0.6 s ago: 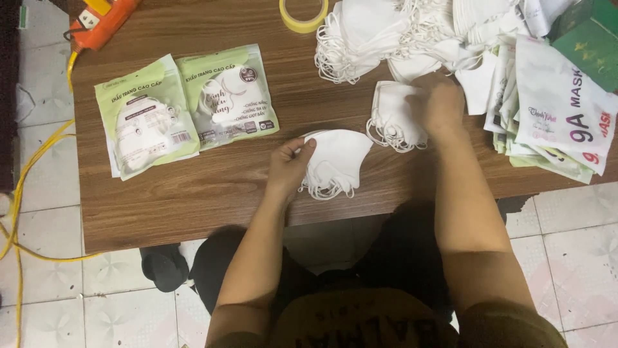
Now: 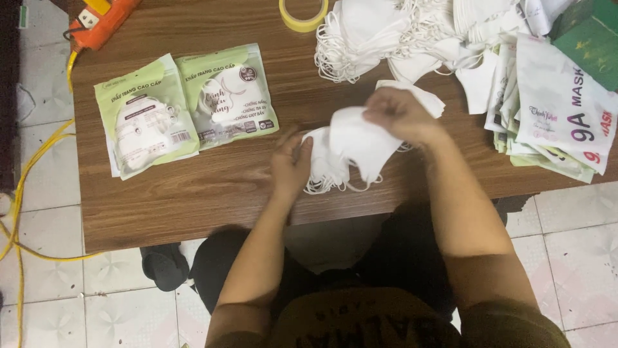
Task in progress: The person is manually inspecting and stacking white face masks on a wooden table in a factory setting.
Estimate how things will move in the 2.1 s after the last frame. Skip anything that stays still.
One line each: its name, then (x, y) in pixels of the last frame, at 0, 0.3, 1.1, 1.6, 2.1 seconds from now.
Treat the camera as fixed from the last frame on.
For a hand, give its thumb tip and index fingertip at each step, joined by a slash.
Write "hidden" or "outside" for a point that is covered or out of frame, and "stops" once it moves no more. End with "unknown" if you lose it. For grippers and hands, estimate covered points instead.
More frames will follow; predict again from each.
white folded face mask: (363, 141) (341, 153) (335, 151) (329, 149) hidden
white folded face mask: (415, 99) (415, 99) (415, 99) (400, 105) (346, 144)
right hand: (365, 116)/(366, 111) (343, 129)/(345, 128) (397, 111)/(414, 85) (404, 102)/(412, 87) (340, 138)/(346, 128)

